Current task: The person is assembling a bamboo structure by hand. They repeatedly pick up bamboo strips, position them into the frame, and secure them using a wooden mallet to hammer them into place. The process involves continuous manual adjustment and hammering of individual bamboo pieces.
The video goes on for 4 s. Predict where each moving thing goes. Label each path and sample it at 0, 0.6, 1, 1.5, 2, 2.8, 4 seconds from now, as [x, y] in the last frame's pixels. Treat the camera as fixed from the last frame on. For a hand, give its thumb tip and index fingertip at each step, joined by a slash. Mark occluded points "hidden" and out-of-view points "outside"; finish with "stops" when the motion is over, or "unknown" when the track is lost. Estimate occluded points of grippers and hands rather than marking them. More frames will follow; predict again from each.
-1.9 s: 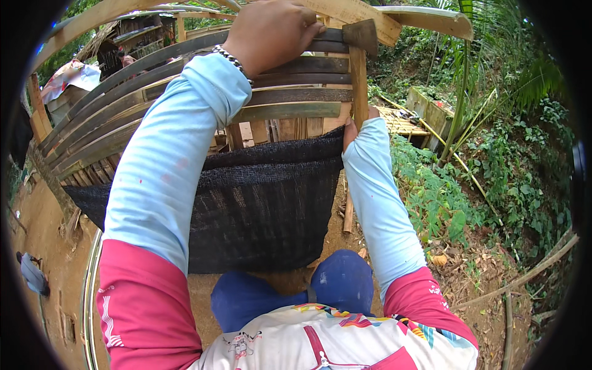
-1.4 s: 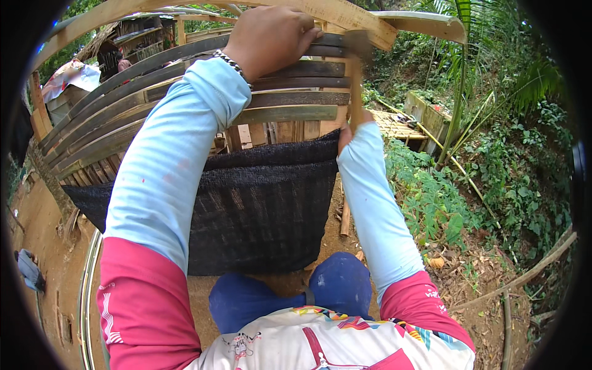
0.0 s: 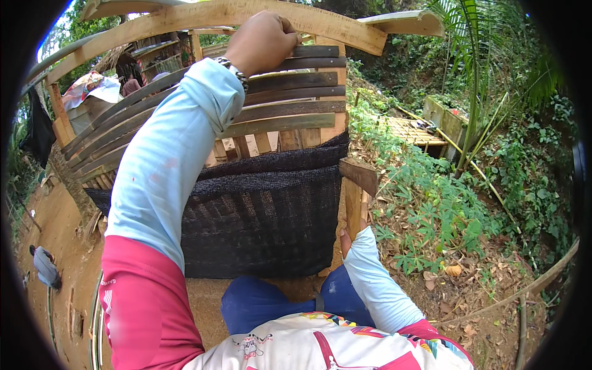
wooden-handled hatchet: [356, 192] [358, 201] [298, 258] [218, 272] [102, 249] [125, 317] [150, 332]
left hand: [297, 35]/[288, 33] [172, 158]/[174, 163] [199, 289]/[209, 303] [164, 311]/[187, 331] [124, 242]/[131, 261] [137, 337]/[136, 341] [159, 347]/[159, 354]
right hand: [344, 231]/[348, 217] [342, 231]/[345, 219] [321, 287]/[326, 277] [261, 304]/[267, 282] [140, 296]/[140, 248] [269, 90]/[268, 90] [368, 23]/[351, 17]

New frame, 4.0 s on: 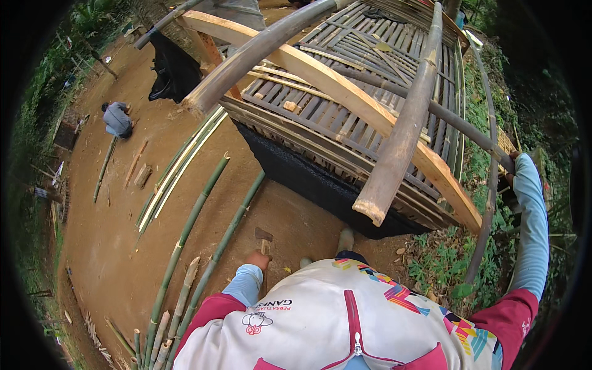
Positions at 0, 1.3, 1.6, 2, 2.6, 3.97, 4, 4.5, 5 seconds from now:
wooden-handled hatchet: [265, 244] [267, 250] [252, 262] [237, 262] [252, 263] [249, 273] [248, 275] [247, 261] [260, 253]
split bamboo strip: [427, 105] [254, 269] [296, 223] [357, 196] [360, 186] [456, 87] [460, 83] [482, 134] [477, 126]
left hand: [270, 257]/[263, 258] [273, 261]/[267, 257] [261, 271]/[255, 269] [245, 275]/[247, 272] [255, 275]/[248, 272] [255, 283]/[249, 282] [254, 285]/[248, 284] [254, 273]/[247, 270] [267, 265]/[260, 264]
right hand: [511, 177]/[511, 155] [411, 253]/[421, 245] [411, 212]/[421, 201] [401, 191]/[409, 180] [402, 188]/[410, 173] [470, 194]/[483, 173] [470, 195]/[483, 176] [469, 186]/[480, 170] [469, 177]/[477, 176]

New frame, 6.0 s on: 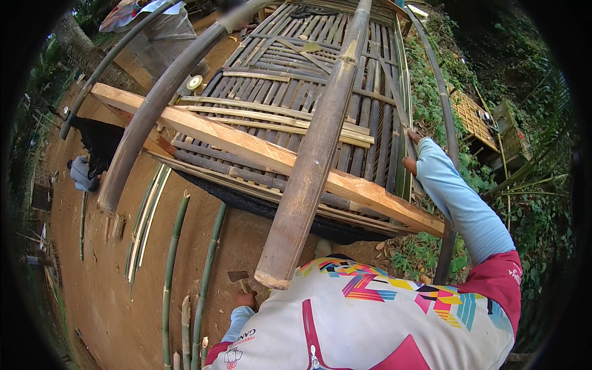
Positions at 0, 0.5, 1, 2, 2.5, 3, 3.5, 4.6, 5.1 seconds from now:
wooden-handled hatchet: [243, 284] [248, 295] [270, 309] [268, 306] [269, 309] [263, 304] [238, 303] [229, 297] [227, 317]
split bamboo strip: [401, 111] [323, 70] [354, 112] stops
split bamboo strip: [278, 109] [278, 109] [278, 109] [237, 117] [268, 111] [310, 105] [368, 102] [203, 273] [250, 193]
left hand: [255, 293]/[248, 294] [261, 304]/[255, 306] [284, 313]/[280, 317] [282, 310]/[279, 313] [282, 311]/[280, 316] [275, 308]/[271, 311] [249, 310]/[244, 310] [239, 308]/[233, 307] [236, 323]/[231, 323]
right hand: [410, 162]/[414, 132] [380, 127]/[382, 119] [300, 164]/[299, 150] [325, 142]/[324, 129] unknown

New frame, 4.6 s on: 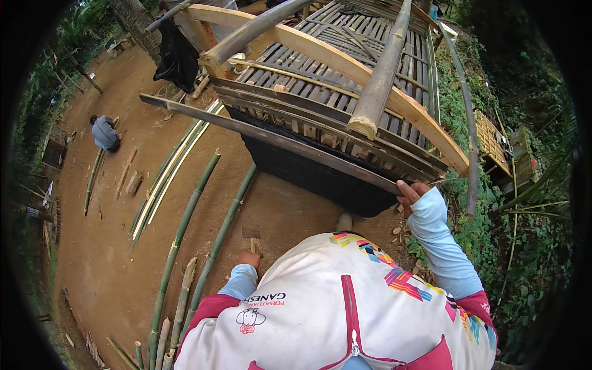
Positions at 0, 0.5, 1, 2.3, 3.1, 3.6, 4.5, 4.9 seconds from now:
wooden-handled hatchet: [253, 243] [242, 271] [234, 256] [243, 270] [250, 255] [256, 264] [265, 255] [268, 247]
split bamboo strip: [282, 143] [321, 107] [326, 109] [308, 105] [471, 86] [418, 74] [407, 83] [407, 83]
split bamboo strip: [310, 76] [310, 76] [310, 76] [310, 76] [310, 76] [314, 71] [320, 62] [353, 50]
left hand: [262, 255]/[255, 256] [251, 279]/[244, 280] [242, 266]/[236, 268] [252, 280]/[245, 281] [259, 271]/[253, 267] [266, 275]/[258, 277] [284, 264]/[276, 270] [281, 259]/[274, 261]
right hand: [404, 193]/[409, 186] [393, 136]/[402, 145] [389, 132]/[402, 135] [395, 138]/[397, 145] [462, 109]/[464, 108] [417, 88]/[425, 91] [365, 104]/[364, 101] [364, 82]/[363, 86]

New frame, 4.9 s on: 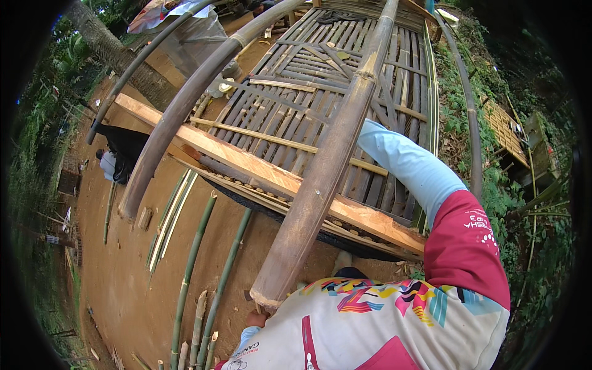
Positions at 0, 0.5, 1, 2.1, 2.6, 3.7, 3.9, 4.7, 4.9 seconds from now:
wooden-handled hatchet: [255, 303] [249, 298] [252, 307] [241, 319] [240, 308] [227, 304] [228, 304] [217, 245] [217, 212]
split bamboo strip: [301, 108] [373, 105] [498, 291] [234, 259] [265, 248] [305, 257] [298, 252] [214, 238] [205, 227]
left hand: [267, 315]/[262, 315] [258, 308]/[255, 307] [259, 317]/[254, 317] [251, 329]/[247, 329] [245, 319]/[241, 318] [239, 306]/[235, 304] [239, 309]/[235, 307] [223, 244]/[224, 243] [221, 209]/[224, 210]
right hand: [334, 132]/[335, 135] [383, 111]/[382, 120] [489, 191]/[488, 175] [399, 250]/[390, 233] [372, 218]/[390, 227] [369, 217]/[383, 219] [366, 211]/[377, 219] [385, 220]/[398, 217] [382, 216]/[394, 211]

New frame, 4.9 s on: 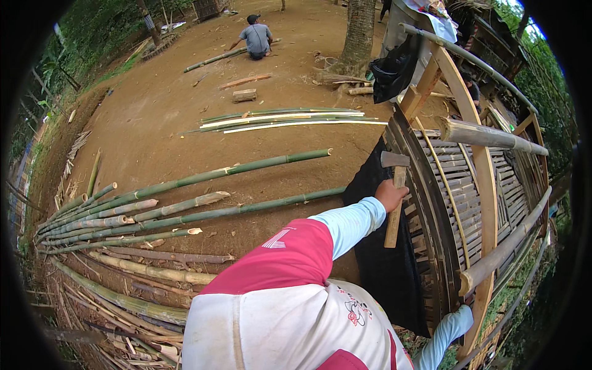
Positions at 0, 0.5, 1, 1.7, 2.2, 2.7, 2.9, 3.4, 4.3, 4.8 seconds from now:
wooden-handled hatchet: [397, 185] [415, 164] [419, 168] [408, 156] [410, 160] [394, 145] [384, 152] [383, 141] [388, 117] [389, 117]
split bamboo strip: [437, 199] [437, 206] [438, 204] [445, 241] [441, 238] [433, 207] [420, 182] [419, 194] [430, 176] [429, 177]
left hand: [406, 189]/[399, 189] [423, 164]/[418, 165] [429, 168]/[423, 167] [419, 155]/[411, 157] [421, 160]/[416, 160] [395, 165]/[397, 164] [391, 160]/[392, 156] [392, 147]/[393, 139] [397, 121]/[396, 118] [396, 121]/[395, 118]
right hand: [467, 297]/[468, 301] [465, 302]/[469, 304] [462, 306]/[469, 307] [450, 303]/[463, 308] [438, 268]/[452, 274] [448, 273]/[462, 275] [449, 277]/[460, 281] stops

